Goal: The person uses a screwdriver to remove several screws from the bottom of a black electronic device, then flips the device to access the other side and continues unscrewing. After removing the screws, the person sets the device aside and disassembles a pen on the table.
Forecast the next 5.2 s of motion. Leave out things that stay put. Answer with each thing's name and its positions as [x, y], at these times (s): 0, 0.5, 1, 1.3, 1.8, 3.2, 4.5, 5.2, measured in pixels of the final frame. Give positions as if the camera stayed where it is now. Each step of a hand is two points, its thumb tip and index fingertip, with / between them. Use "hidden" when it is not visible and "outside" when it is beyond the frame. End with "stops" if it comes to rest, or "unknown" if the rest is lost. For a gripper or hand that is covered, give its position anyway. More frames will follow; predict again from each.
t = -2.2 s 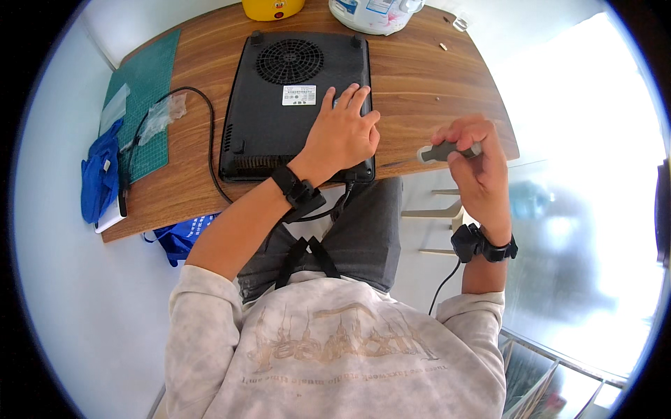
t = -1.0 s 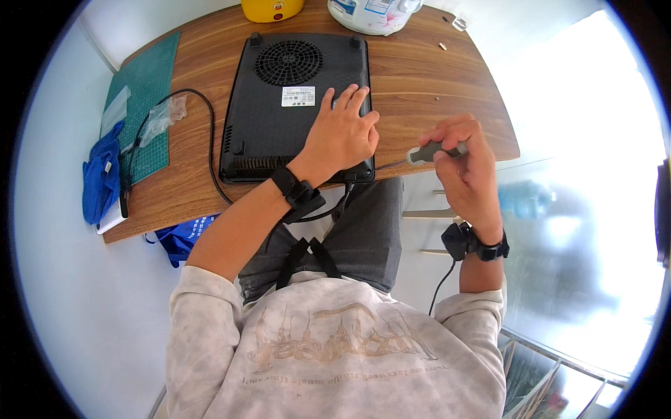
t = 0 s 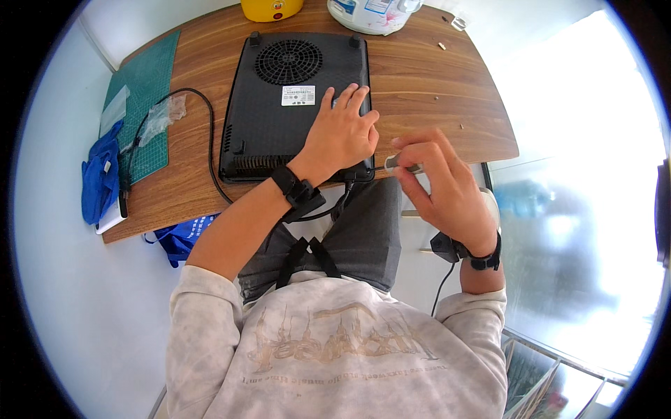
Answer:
grey-handled screwdriver: [399, 162] [397, 163] [409, 155] [398, 158] [403, 140] [396, 153] [411, 158] [400, 159]
right hand: [405, 173]/[406, 161] [408, 174]/[401, 145] [379, 158]/[408, 140] [378, 162]/[389, 131] [420, 139]/[425, 118] [389, 132]/[412, 129] [431, 168]/[416, 147] [402, 173]/[408, 152]

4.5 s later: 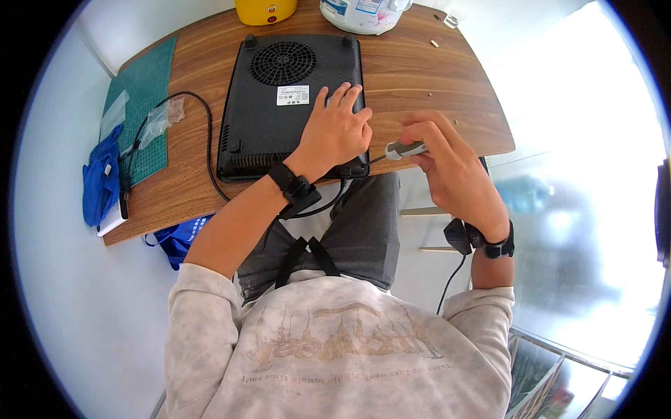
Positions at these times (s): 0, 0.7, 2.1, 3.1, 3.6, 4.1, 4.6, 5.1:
grey-handled screwdriver: [403, 150] [392, 151] [396, 152] [404, 153] [391, 148] [407, 150] [402, 156] [390, 163]
right hand: [423, 159]/[406, 139] [394, 164]/[398, 144] [424, 164]/[404, 149] [421, 160]/[410, 146] [373, 156]/[392, 130] [403, 154]/[412, 135] [417, 165]/[407, 153] [377, 171]/[394, 150]

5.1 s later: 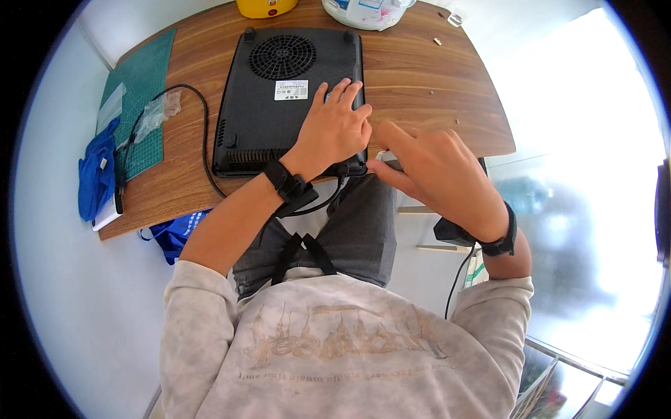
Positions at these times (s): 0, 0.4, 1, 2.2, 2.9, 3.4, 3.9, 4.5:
grey-handled screwdriver: [389, 161] [408, 150] [400, 157] [403, 141] [398, 143] [406, 149] [435, 161] [478, 181]
left hand: [362, 120]/[361, 111] [362, 119]/[362, 108] [361, 119]/[362, 110] [362, 121]/[364, 110] [360, 119]/[363, 108] [361, 121]/[362, 110] [363, 117]/[363, 107] [247, 126]/[243, 110]
right hand: [376, 169]/[393, 147] [395, 152]/[408, 134] [403, 172]/[408, 149] [391, 125]/[428, 127] [405, 153]/[403, 126] [393, 141]/[413, 132] [424, 167]/[439, 144] [457, 175]/[466, 170]

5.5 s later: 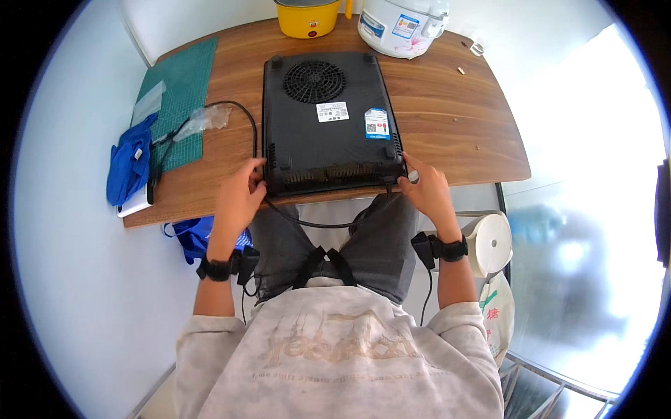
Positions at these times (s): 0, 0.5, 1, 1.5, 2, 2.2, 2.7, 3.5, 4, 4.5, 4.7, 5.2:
grey-handled screwdriver: [413, 176] [423, 135] [442, 138] [489, 161] [475, 167] [447, 181] [369, 206] [348, 213] [347, 216] [394, 241] [408, 237] [380, 223]
black induction cooktop with cord: [330, 122] [325, 116] [324, 116] [325, 118] [321, 126] [317, 126] [314, 130] [313, 133] stops
left hand: [260, 184]/[261, 161] [291, 196]/[290, 176] [302, 191]/[295, 166] [308, 206]/[293, 169] [320, 205]/[330, 169] [326, 208]/[337, 176] [323, 209]/[332, 181] [324, 209]/[334, 182] unknown
right hand: [398, 181]/[404, 154] [415, 142]/[419, 133] [428, 132]/[428, 132] [479, 163]/[481, 158] [463, 168]/[466, 167] [431, 178]/[434, 174] [353, 207]/[356, 203] [338, 208]/[338, 203] [340, 212]/[339, 206] [375, 227]/[377, 217] [408, 222]/[414, 226] [382, 216]/[393, 213]

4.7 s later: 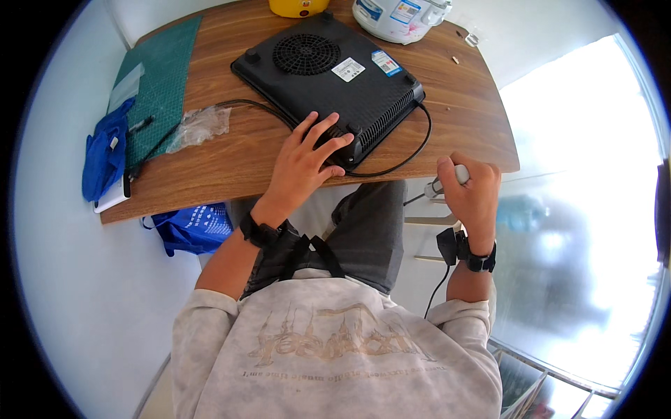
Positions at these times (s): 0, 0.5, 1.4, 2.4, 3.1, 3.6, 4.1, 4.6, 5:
grey-handled screwdriver: [441, 183] [419, 163] [404, 150] [390, 131] [374, 134] [380, 119] [383, 120] [390, 126] [394, 127]
left hand: [340, 173]/[351, 139] [339, 175]/[350, 140] [339, 176]/[350, 141] [340, 176]/[350, 141] [338, 168]/[348, 132] [375, 142]/[371, 118] [375, 144]/[375, 120] [378, 148]/[384, 135] [382, 139]/[386, 121]
right hand: [441, 166]/[446, 171] [423, 155]/[431, 153] [392, 150]/[409, 133] [406, 130]/[407, 106] [342, 120]/[399, 125] [359, 109]/[391, 107] [380, 123]/[398, 111] [385, 129]/[393, 110] [383, 118]/[414, 117]

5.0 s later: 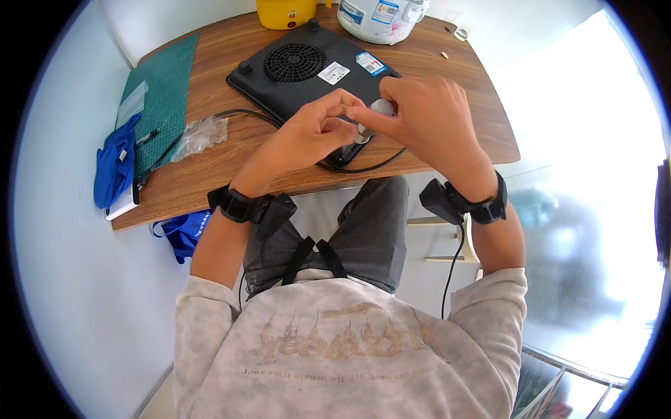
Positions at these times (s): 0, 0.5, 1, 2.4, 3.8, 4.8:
grey-handled screwdriver: [372, 119] [360, 116] [366, 128] [401, 135] [376, 159] [501, 141]
crumpled clear plastic bag: [201, 136] [201, 136] [201, 136] [208, 132] [355, 155] [494, 115]
left hand: [363, 132]/[365, 115] [353, 132]/[359, 121] [356, 136]/[368, 117] [204, 138]/[201, 119] [338, 132]/[343, 128] [175, 146]/[174, 132]
right hand: [358, 111]/[391, 107] [357, 126]/[361, 99] [355, 107]/[394, 117] [397, 130]/[413, 124] [358, 164]/[363, 158] [494, 118]/[497, 130]

